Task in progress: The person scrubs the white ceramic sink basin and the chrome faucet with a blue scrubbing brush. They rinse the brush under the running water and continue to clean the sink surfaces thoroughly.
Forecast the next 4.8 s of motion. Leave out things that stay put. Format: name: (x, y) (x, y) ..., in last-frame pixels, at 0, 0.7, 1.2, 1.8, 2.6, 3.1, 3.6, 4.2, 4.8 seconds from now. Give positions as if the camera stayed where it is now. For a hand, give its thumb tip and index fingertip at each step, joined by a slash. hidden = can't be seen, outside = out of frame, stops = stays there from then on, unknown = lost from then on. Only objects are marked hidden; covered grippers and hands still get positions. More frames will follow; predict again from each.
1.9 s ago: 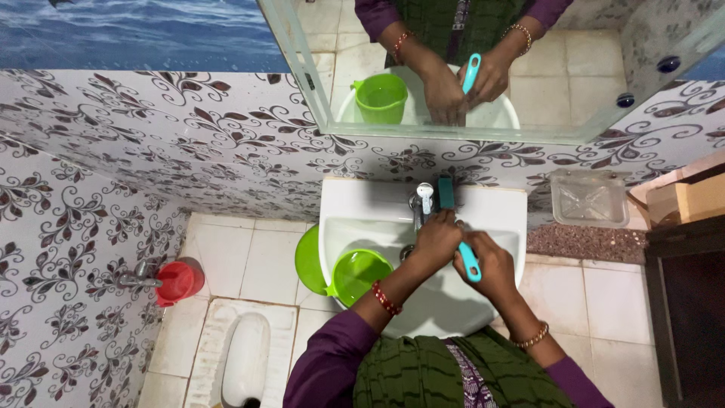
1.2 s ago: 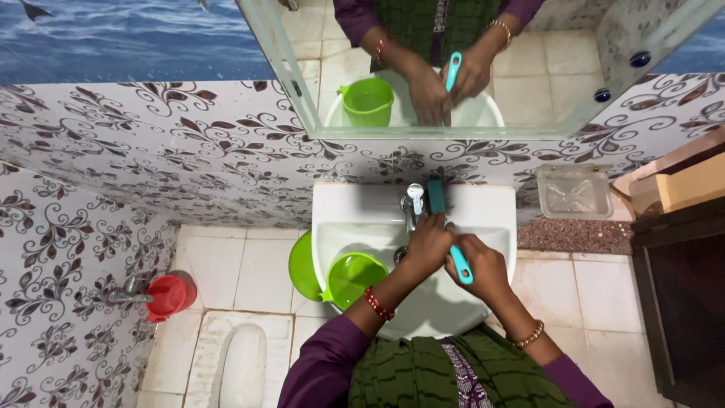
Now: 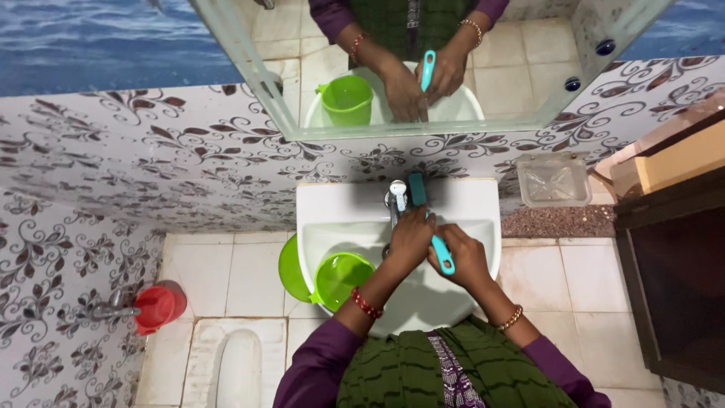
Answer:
turquoise long-handled scrubbing brush: (431, 224) (429, 229) (433, 244) (430, 244) (427, 233) (432, 251) (431, 260) (433, 264) (436, 257)
left hand: (428, 230)/(429, 218) (425, 237)/(426, 222) (431, 250)/(430, 239) (428, 251)/(429, 234) (432, 245)/(428, 234) (429, 258)/(433, 240) (429, 265)/(432, 250) (429, 267)/(431, 257) (432, 260)/(434, 249)
right hand: (431, 251)/(437, 231) (426, 258)/(433, 239) (433, 269)/(439, 250) (427, 270)/(434, 252) (425, 260)/(431, 239) (429, 278)/(434, 257) (428, 288)/(435, 267) (428, 291)/(436, 268) (433, 285)/(441, 265)

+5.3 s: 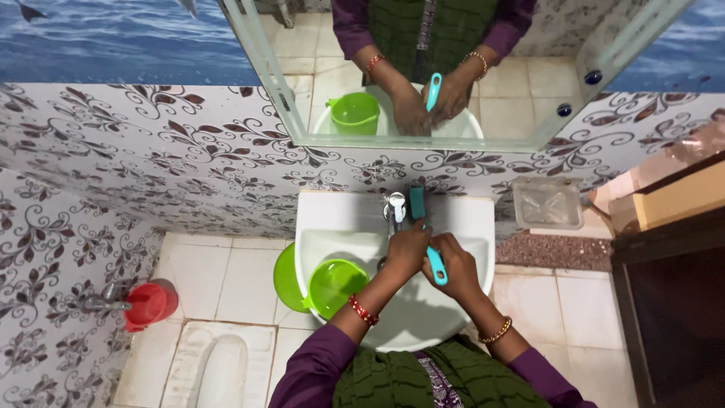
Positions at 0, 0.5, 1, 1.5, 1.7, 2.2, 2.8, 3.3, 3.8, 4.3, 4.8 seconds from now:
turquoise long-handled scrubbing brush: (427, 236) (429, 251) (419, 236) (421, 230) (422, 248) (425, 231) (418, 236) (418, 235) (428, 232) (406, 298) (354, 291)
left hand: (423, 244)/(426, 235) (425, 256)/(428, 243) (418, 244)/(423, 233) (421, 237)/(422, 230) (425, 251)/(424, 246) (422, 240)/(428, 226) (418, 237)/(420, 230) (419, 244)/(419, 239) (428, 239)/(430, 226) (349, 289)/(348, 277) (330, 290)/(323, 275)
right hand: (422, 261)/(431, 242) (428, 277)/(433, 256) (414, 261)/(422, 243) (414, 251)/(423, 234) (416, 271)/(424, 254) (419, 255)/(427, 237) (411, 259)/(418, 243) (413, 259)/(420, 244) (425, 259)/(430, 240) (428, 315)/(418, 299) (369, 307)/(362, 292)

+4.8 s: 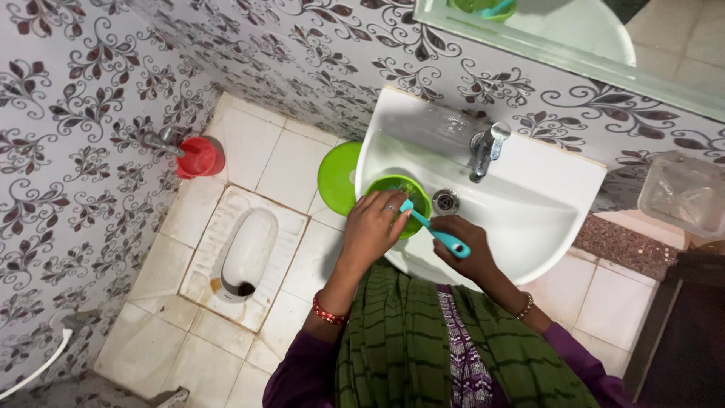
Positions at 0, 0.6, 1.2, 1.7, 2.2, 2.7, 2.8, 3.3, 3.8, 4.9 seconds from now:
turquoise long-handled scrubbing brush: (425, 222) (511, 179) (475, 176) (472, 184) (472, 193) (477, 205) (482, 223) (527, 230) (515, 218) (523, 187)
left hand: (408, 212)/(405, 195) (468, 201)/(476, 164) (470, 190)/(487, 174) (465, 196)/(484, 186) (468, 201)/(484, 192) (472, 208)/(487, 201) (478, 232)/(490, 224) (517, 239)/(535, 229) (513, 223)/(526, 216) (521, 192)/(541, 175)
right hand: (435, 243)/(433, 226) (515, 201)/(522, 186) (465, 195)/(479, 186) (465, 198)/(478, 191) (465, 205)/(480, 194) (475, 219)/(487, 209) (482, 237)/(494, 227) (528, 246)/(541, 235) (512, 236)/(526, 224) (514, 203)/(531, 194)

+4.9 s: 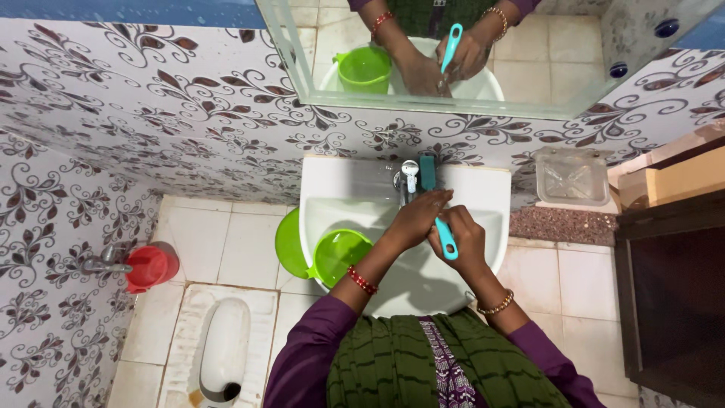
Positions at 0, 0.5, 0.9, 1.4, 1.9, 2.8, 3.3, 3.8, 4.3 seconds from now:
turquoise long-handled scrubbing brush: (436, 210) (439, 224) (438, 250) (439, 231) (440, 211) (443, 253) (444, 239) (436, 222) (440, 218)
left hand: (439, 213)/(450, 194) (440, 224)/(447, 200) (432, 258)/(444, 234) (438, 232)/(444, 220) (434, 216)/(441, 201) (438, 268)/(445, 243) (435, 249)/(445, 228) (432, 229)/(437, 211) (433, 230)/(438, 211)
right hand: (431, 228)/(441, 217) (439, 241)/(447, 229) (436, 267)/(445, 255) (436, 249)/(446, 237) (436, 231)/(445, 217) (443, 269)/(451, 256) (443, 256)/(450, 243) (436, 242)/(444, 229) (438, 237)/(447, 223)

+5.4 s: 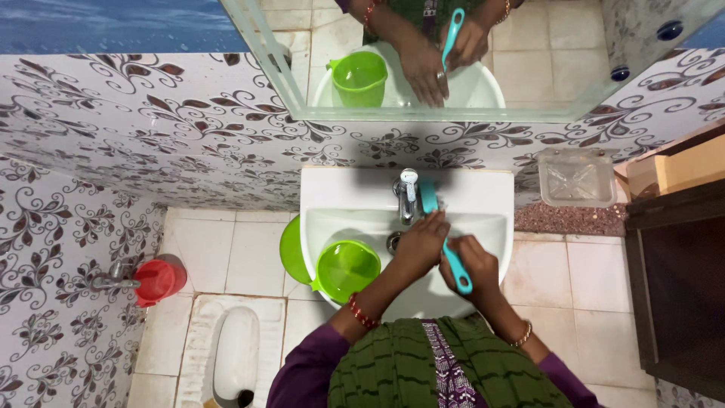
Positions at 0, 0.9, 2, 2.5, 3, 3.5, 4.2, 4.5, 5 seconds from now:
turquoise long-handled scrubbing brush: (443, 239) (438, 217) (437, 221) (439, 239) (441, 249) (443, 244) (448, 256) (441, 222) (440, 227)
left hand: (438, 252)/(445, 224) (434, 226)/(438, 206) (430, 228)/(438, 210) (434, 241)/(443, 225) (435, 261)/(444, 236) (436, 256)/(445, 230) (441, 271)/(451, 244) (440, 221)/(442, 209) (438, 230)/(443, 213)
right hand: (443, 257)/(449, 245) (439, 238)/(446, 226) (434, 242)/(442, 229) (437, 258)/(445, 246) (441, 269)/(448, 257) (441, 260)/(448, 247) (447, 276)/(455, 262) (438, 243)/(446, 230) (440, 246)/(447, 233)

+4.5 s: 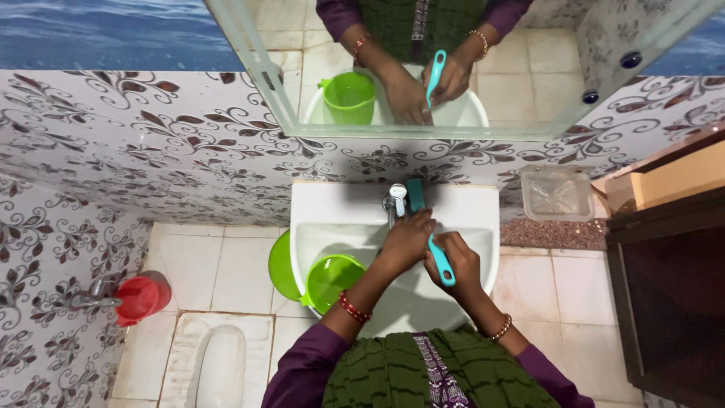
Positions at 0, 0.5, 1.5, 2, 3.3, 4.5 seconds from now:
turquoise long-handled scrubbing brush: (429, 233) (429, 239) (431, 258) (432, 248) (433, 256) (432, 260)
left hand: (429, 233)/(431, 221) (427, 241)/(432, 225) (424, 275)/(431, 241) (427, 251)/(434, 229) (426, 272)/(434, 241) (422, 278)/(433, 244)
right hand: (427, 254)/(434, 241) (429, 256)/(435, 244) (431, 277)/(437, 265) (431, 267)/(437, 255) (435, 275)/(440, 262) (433, 278)/(439, 265)

